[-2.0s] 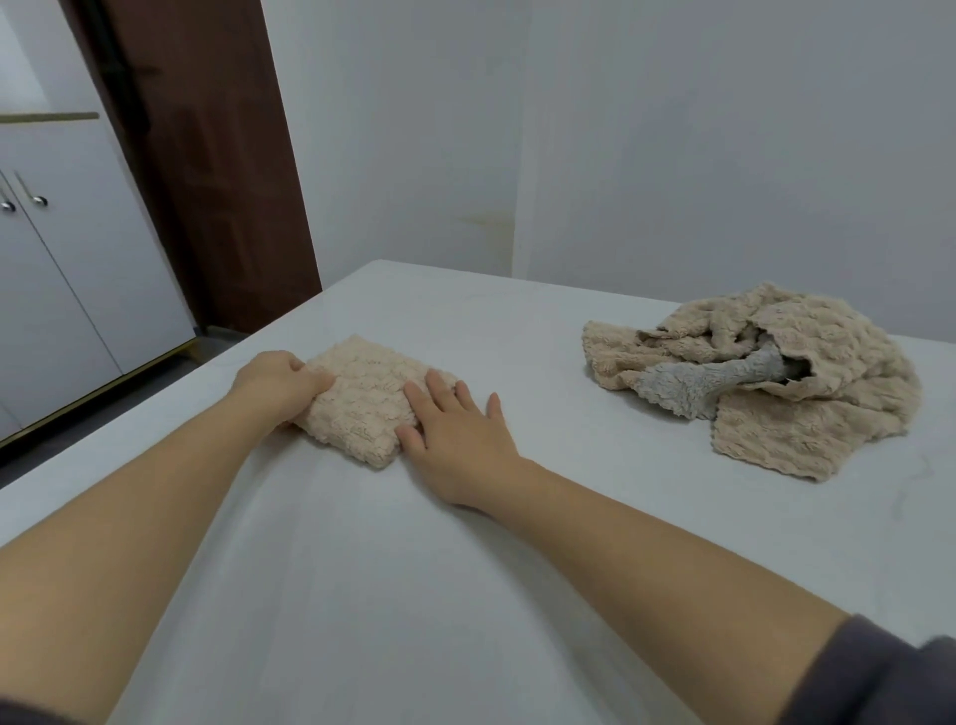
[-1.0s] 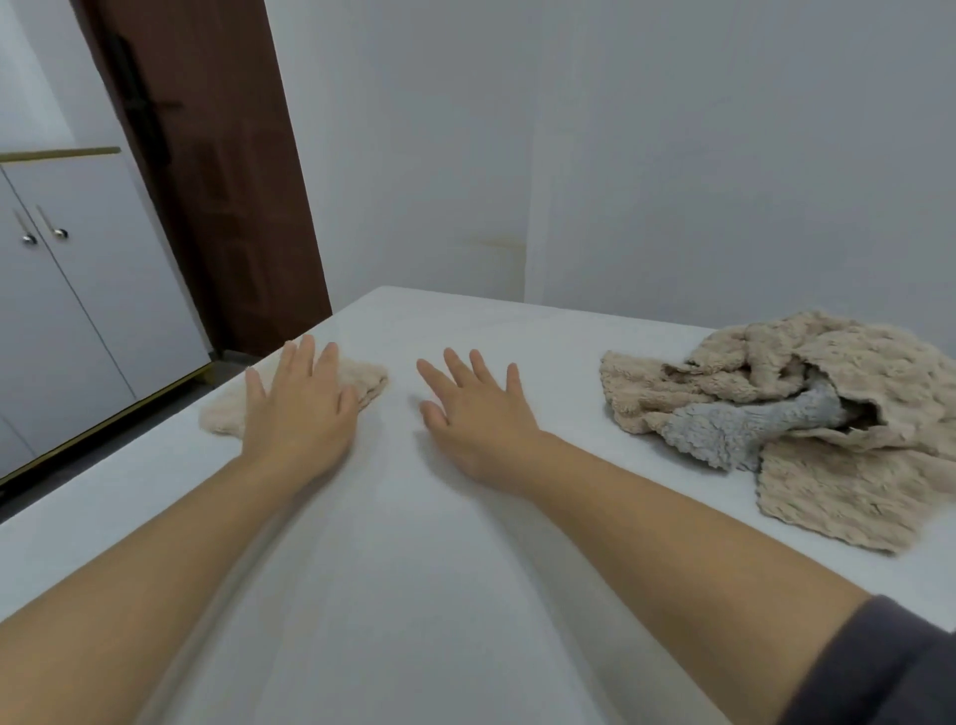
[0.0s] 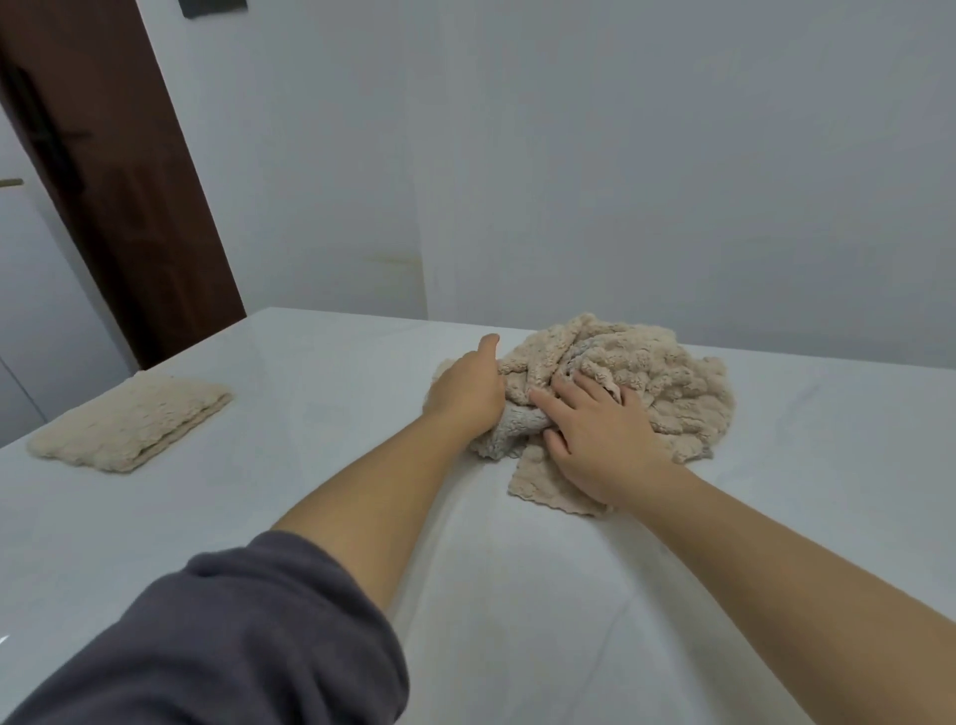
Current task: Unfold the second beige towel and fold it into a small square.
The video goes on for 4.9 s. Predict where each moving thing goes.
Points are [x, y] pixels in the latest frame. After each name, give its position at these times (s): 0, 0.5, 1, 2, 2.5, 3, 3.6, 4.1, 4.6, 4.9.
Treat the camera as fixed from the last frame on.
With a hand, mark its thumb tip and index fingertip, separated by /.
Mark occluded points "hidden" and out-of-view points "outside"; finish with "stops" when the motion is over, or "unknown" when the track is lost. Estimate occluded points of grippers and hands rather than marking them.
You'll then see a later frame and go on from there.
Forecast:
beige textured towel: [541, 359] [477, 324] [388, 381] outside outside outside outside outside outside outside
left hand: [497, 371]/[495, 342] [381, 274]/[390, 283] [353, 256]/[394, 242] [204, 438]/[155, 475] [295, 436]/[314, 436] [391, 490]/[419, 434] [509, 559]/[497, 491] [506, 558]/[493, 490] [542, 623]/[530, 527] [546, 629]/[543, 535]
right hand: [543, 420]/[530, 384] [546, 418]/[545, 403] [425, 378]/[409, 371] [725, 296]/[723, 348] [762, 519]/[793, 530] [700, 522]/[710, 565] [723, 724]/outside [810, 672]/[842, 716] [671, 648]/[683, 575] [602, 612]/[622, 528]

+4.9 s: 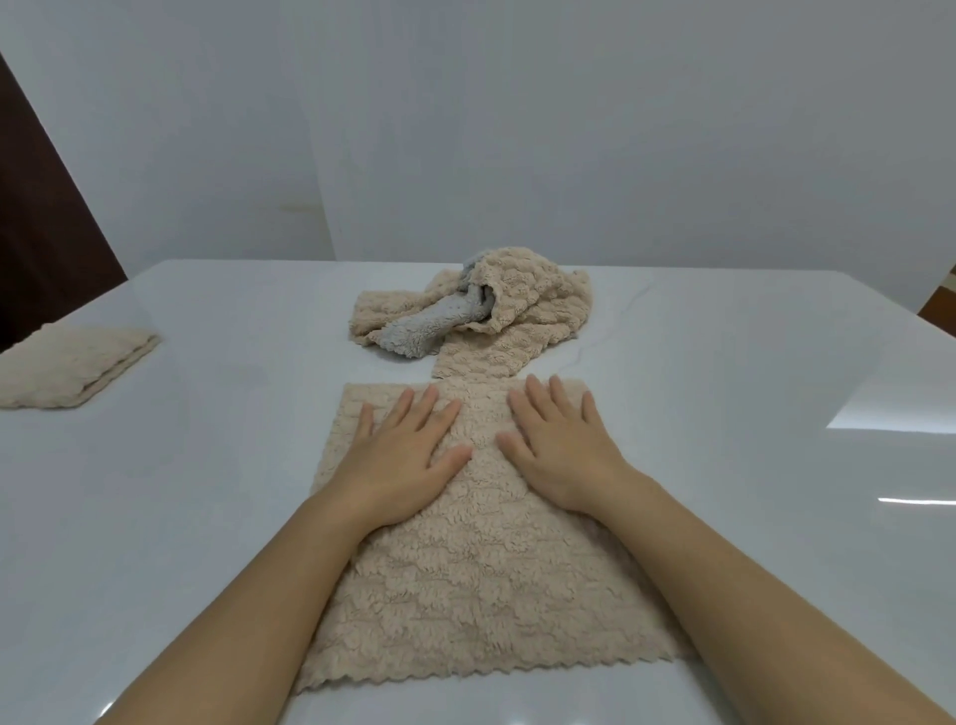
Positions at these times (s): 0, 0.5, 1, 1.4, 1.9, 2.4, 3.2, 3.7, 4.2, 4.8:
beige textured towel: [485, 516] [485, 516] [485, 516] [485, 516] [485, 516] [478, 530] [482, 528] [489, 489] [483, 460] [486, 460]
left hand: [465, 441]/[459, 393] [492, 441]/[484, 387] [456, 531]/[438, 445] [455, 540]/[441, 455] [375, 592]/[348, 499] [422, 606]/[422, 606] [300, 611]/[326, 617] [337, 440]/[342, 459] [362, 407]/[358, 426] [357, 401]/[356, 394]
right hand: [501, 425]/[512, 380] [502, 428]/[511, 386] [504, 427]/[511, 386] [472, 516]/[472, 448] [585, 559]/[582, 482] [488, 663]/[469, 568] [656, 587]/[608, 581] [627, 436]/[648, 466] [598, 403]/[599, 420] [607, 389]/[603, 375]

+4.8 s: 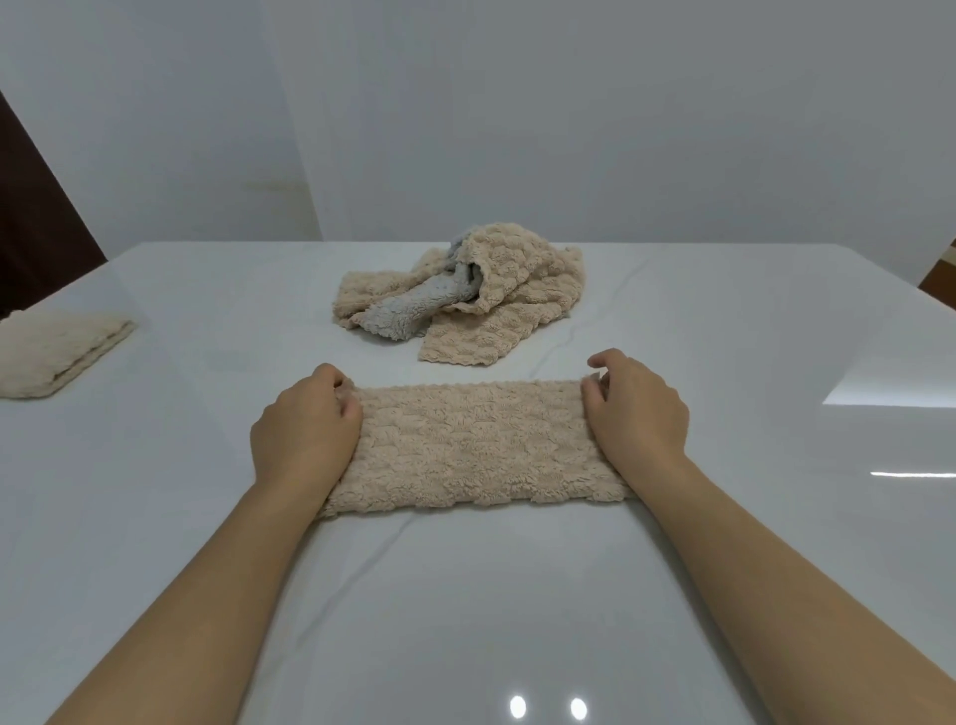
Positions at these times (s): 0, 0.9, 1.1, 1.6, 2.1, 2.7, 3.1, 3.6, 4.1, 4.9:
left hand: [338, 387]/[338, 380] [431, 418]/[422, 372] [432, 418]/[423, 372] [430, 422]/[421, 374] [430, 422]/[421, 374] [494, 415]/[483, 369] [422, 413]/[403, 370] [409, 420]/[393, 376] [397, 422]/[378, 378] [376, 433]/[350, 388]
right hand: [599, 371]/[595, 355] [508, 425]/[521, 376] [476, 401]/[481, 351] [547, 400]/[561, 356] [518, 413]/[533, 369] [518, 419]/[534, 373] [520, 417]/[536, 371] [430, 422]/[439, 373] [536, 419]/[550, 377] [548, 421]/[560, 377]

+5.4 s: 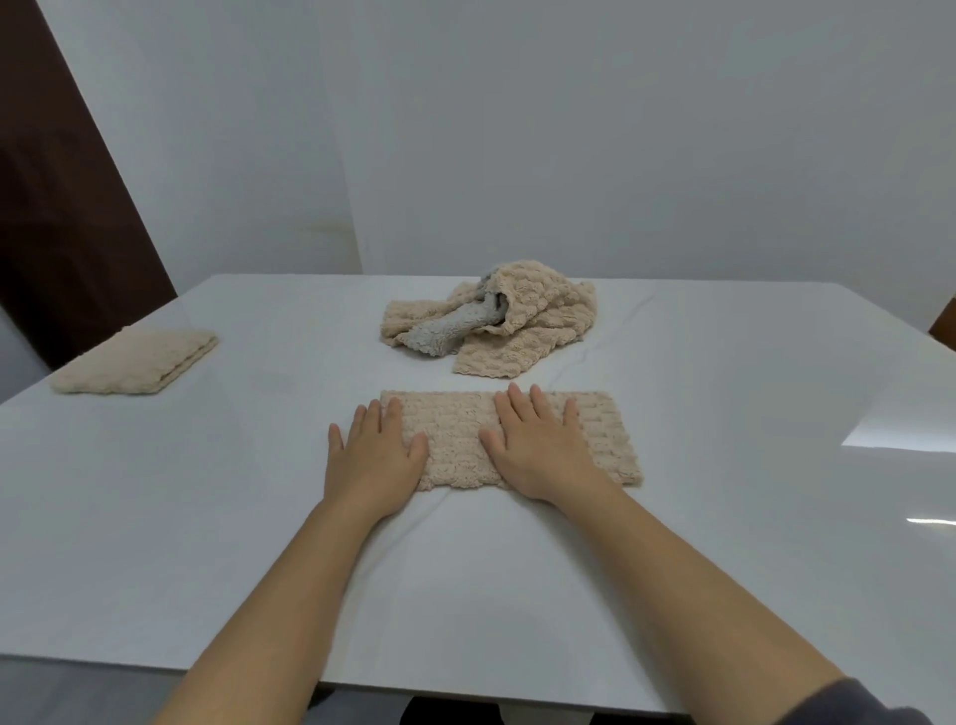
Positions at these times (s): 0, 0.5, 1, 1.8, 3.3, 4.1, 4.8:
beige textured towel: [493, 439] [493, 439] [494, 433] [554, 421] [570, 473] [569, 474] [561, 478]
left hand: [417, 429]/[390, 395] [409, 404]/[380, 415] [411, 396]/[400, 401] [518, 395]/[519, 370] [516, 456]/[520, 419] [532, 464]/[525, 464] [512, 453]/[488, 445]
right hand: [485, 424]/[500, 387] [485, 426]/[499, 387] [485, 425]/[494, 386] [577, 386]/[556, 383] [547, 412]/[552, 388] stops

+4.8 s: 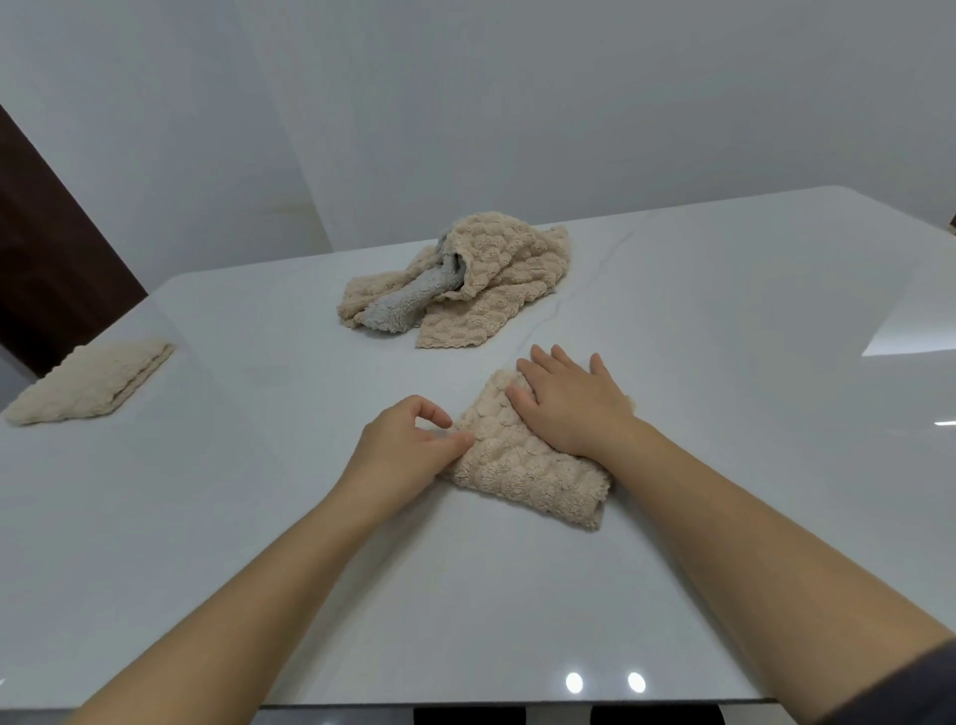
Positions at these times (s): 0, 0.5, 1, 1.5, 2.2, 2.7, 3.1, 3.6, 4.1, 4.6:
beige textured towel: [535, 448] [540, 448] [510, 443] [476, 438] [472, 433] [471, 431] [475, 438] stops
left hand: [475, 430]/[450, 425] [473, 385]/[452, 397] [438, 393]/[428, 419] [443, 401]/[439, 359] [446, 409]/[434, 369] [445, 408]/[434, 370] [446, 406]/[431, 368] [454, 411]/[438, 366] [448, 399]/[427, 353] [469, 489]/[461, 394]
right hand: [512, 382]/[520, 356] [521, 373]/[525, 365] [483, 373]/[497, 391] [488, 338]/[474, 322] [483, 425]/[482, 435] [482, 448]/[465, 436] [519, 454]/[529, 444] [481, 411]/[484, 364] [504, 383]/[499, 340] [483, 400]/[480, 370]

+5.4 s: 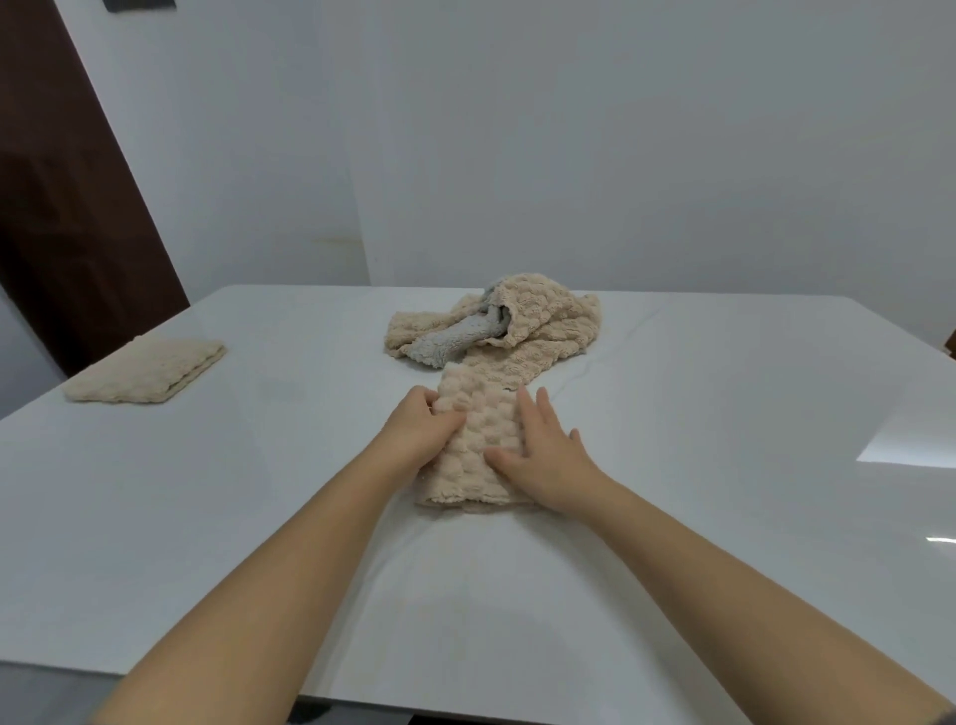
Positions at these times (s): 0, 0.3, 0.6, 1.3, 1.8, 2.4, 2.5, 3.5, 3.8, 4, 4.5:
beige textured towel: [478, 438] [473, 421] [461, 434] [465, 451] [473, 441] [467, 451] [464, 467] [457, 467] [413, 399] [378, 379] [345, 329]
left hand: [464, 413]/[450, 406] [443, 388]/[446, 371] [410, 371]/[412, 403] [413, 387]/[413, 397] [419, 413]/[417, 441] [404, 422]/[401, 449] [408, 438]/[394, 460] [426, 430]/[419, 440] [368, 365]/[374, 360] [329, 338]/[333, 344] [303, 302]/[299, 308]
right hand: [486, 443]/[517, 388] [493, 383]/[488, 403] [483, 387]/[526, 368] [494, 393]/[492, 415] [530, 383]/[523, 409] [504, 411]/[519, 421] [509, 419]/[524, 417] [464, 452]/[482, 399] [430, 376]/[452, 380] [394, 362]/[414, 365] [356, 315]/[375, 308]

